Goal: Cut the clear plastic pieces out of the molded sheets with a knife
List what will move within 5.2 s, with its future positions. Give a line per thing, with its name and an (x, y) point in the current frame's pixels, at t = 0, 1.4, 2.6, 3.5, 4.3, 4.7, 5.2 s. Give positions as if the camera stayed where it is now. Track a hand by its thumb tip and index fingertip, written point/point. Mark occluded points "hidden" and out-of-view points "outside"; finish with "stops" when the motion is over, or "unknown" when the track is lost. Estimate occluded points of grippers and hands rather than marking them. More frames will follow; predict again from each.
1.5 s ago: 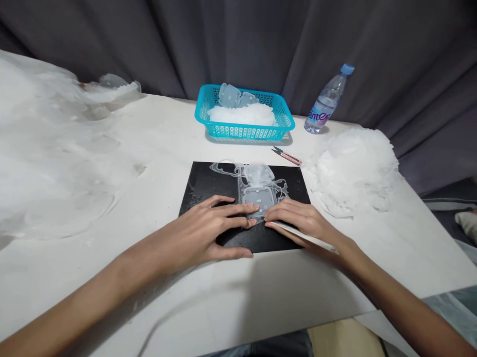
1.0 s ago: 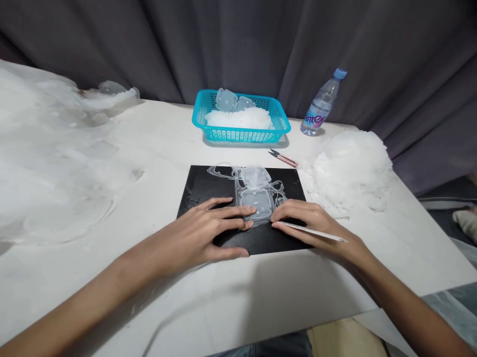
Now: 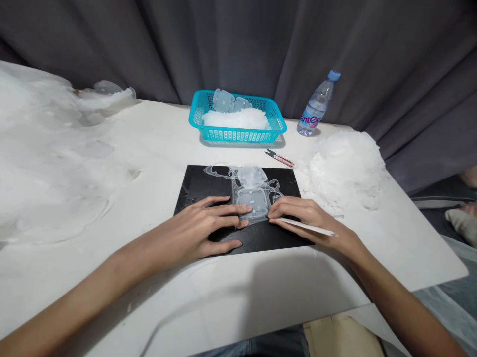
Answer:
white-handled craft knife: (303, 226) (286, 240) (290, 229) (272, 236) (289, 233) (292, 226) (283, 238)
cut-up clear plastic sheet remnant: (250, 192) (248, 189) (249, 189) (248, 191) (243, 196) (238, 192) (239, 197)
left hand: (240, 246)/(250, 226) (248, 219)/(236, 228) (251, 213)/(242, 219) (250, 210)/(246, 214) (253, 208)/(256, 204) (247, 199)/(246, 194) (256, 213)/(252, 199)
right hand: (276, 223)/(272, 226) (256, 220)/(247, 212) (260, 222)/(248, 213) (258, 214)/(258, 198) (260, 213)/(259, 195) (254, 210)/(253, 207) (260, 213)/(261, 218)

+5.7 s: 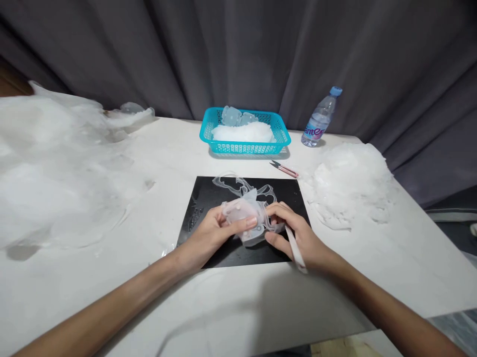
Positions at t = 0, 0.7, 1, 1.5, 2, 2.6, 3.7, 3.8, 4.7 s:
white-handled craft knife: (295, 249) (299, 242) (276, 251) (300, 243) (301, 246) (286, 233) (378, 165) stops
cut-up clear plastic sheet remnant: (246, 211) (247, 213) (247, 216) (246, 214) (248, 216) (257, 214) (377, 156) hidden hidden
left hand: (258, 221)/(257, 217) (262, 225)/(252, 225) (265, 228)/(257, 232) (259, 226)/(258, 226) (261, 231)/(258, 230) (253, 219)/(247, 226) (192, 176)/(185, 189) (189, 175)/(181, 190) (135, 178)/(134, 185)
right hand: (266, 232)/(262, 227) (266, 229)/(265, 230) (269, 225)/(268, 227) (269, 232)/(268, 226) (266, 228)/(263, 224) (276, 215)/(279, 216) (368, 153)/(375, 162) unknown

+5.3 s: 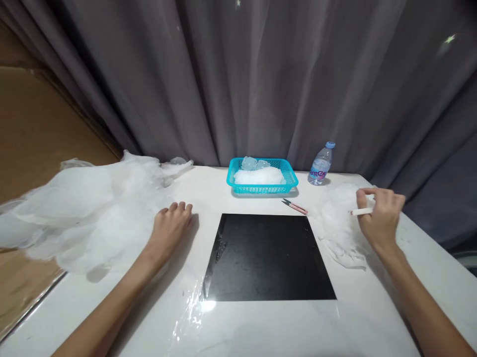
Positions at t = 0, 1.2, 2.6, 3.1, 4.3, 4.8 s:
white-handled craft knife: (362, 211) (278, 272) (318, 291) (327, 287) (304, 248) (299, 248)
long clear molded plastic sheet: hidden (242, 244) (264, 264) (272, 259) (271, 262) (272, 266)
left hand: (186, 215)/(190, 218) (234, 234)/(230, 226) (250, 307)/(266, 242) (267, 261)/(270, 244) (280, 243)/(280, 224) (281, 243)/(280, 224)
right hand: (359, 194)/(359, 193) (263, 254)/(268, 226) (295, 285)/(295, 294) (305, 287)/(310, 304) (284, 237)/(279, 235) (282, 236)/(278, 237)

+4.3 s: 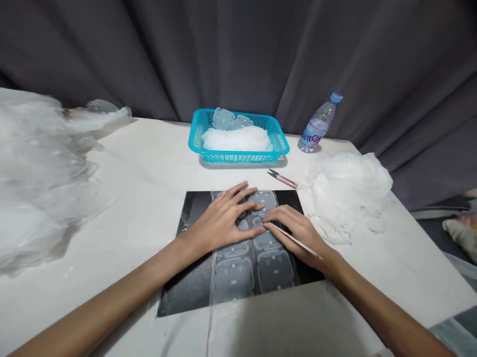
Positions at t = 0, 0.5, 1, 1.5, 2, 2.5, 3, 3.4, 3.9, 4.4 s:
white-handled craft knife: (295, 240) (289, 240) (302, 232) (297, 233) (308, 228) (301, 231) (309, 228) (308, 229) (305, 231) (313, 227)
right hand: (271, 227)/(264, 225) (268, 226)/(263, 226) (277, 224)/(271, 225) (273, 227)/(265, 227) (283, 223)/(275, 223) (279, 224)/(269, 225) (284, 224)/(275, 224) (285, 223)/(276, 223) (282, 225)/(273, 225) (288, 223)/(279, 224)

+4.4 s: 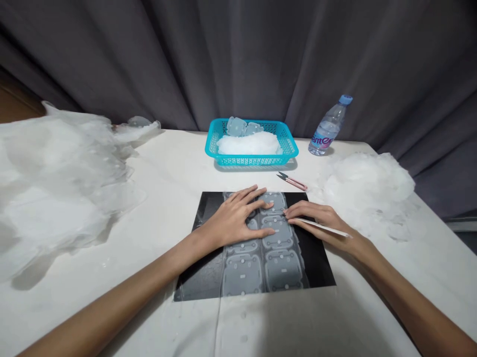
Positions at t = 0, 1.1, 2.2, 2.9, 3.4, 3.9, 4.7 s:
white-handled craft knife: (320, 226) (298, 227) (294, 229) (269, 226) (301, 174) (282, 203) (282, 196)
square clear plastic piece: hidden hidden (267, 207) (265, 198) (288, 185) (266, 215) (262, 209)
left hand: (274, 236)/(272, 205) (274, 223)/(269, 194) (260, 200)/(257, 199) (261, 197)/(260, 204) (260, 199)/(257, 208) (269, 194)/(268, 206) (271, 199)/(265, 201)
right hand: (295, 222)/(286, 222) (277, 222)/(267, 217) (270, 200)/(267, 204) (267, 197)/(263, 197) (291, 179)/(288, 181) (272, 195)/(271, 197) (272, 204)/(271, 203)

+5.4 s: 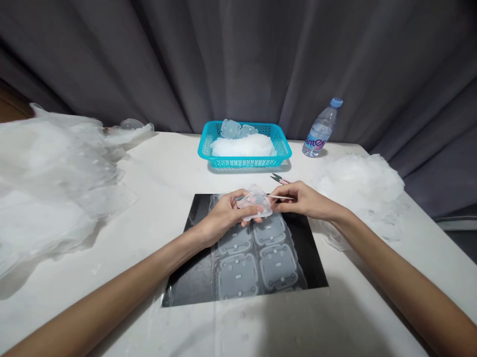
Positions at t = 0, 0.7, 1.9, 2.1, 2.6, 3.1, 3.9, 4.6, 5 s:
white-handled craft knife: (279, 197) (280, 195) (271, 202) (271, 204) (276, 185) (291, 206) (281, 200) (275, 211) (273, 204)
square clear plastic piece: (256, 203) (253, 204) (258, 222) (258, 222) (259, 225) (257, 212) (257, 218) (250, 211) (251, 210)
left hand: (267, 209)/(260, 206) (261, 211)/(259, 203) (271, 217)/(264, 217) (272, 217)/(264, 219) (272, 225)/(267, 227) (260, 217)/(267, 212) (268, 207)/(262, 210) (265, 200)/(258, 209) (264, 203)/(257, 210)
right hand: (270, 209)/(268, 211) (270, 207)/(267, 209) (265, 209)/(263, 211) (269, 209)/(265, 211) (277, 187)/(271, 184) (275, 214)/(274, 212) (266, 207)/(266, 197) (267, 216)/(262, 217) (271, 209)/(269, 211)

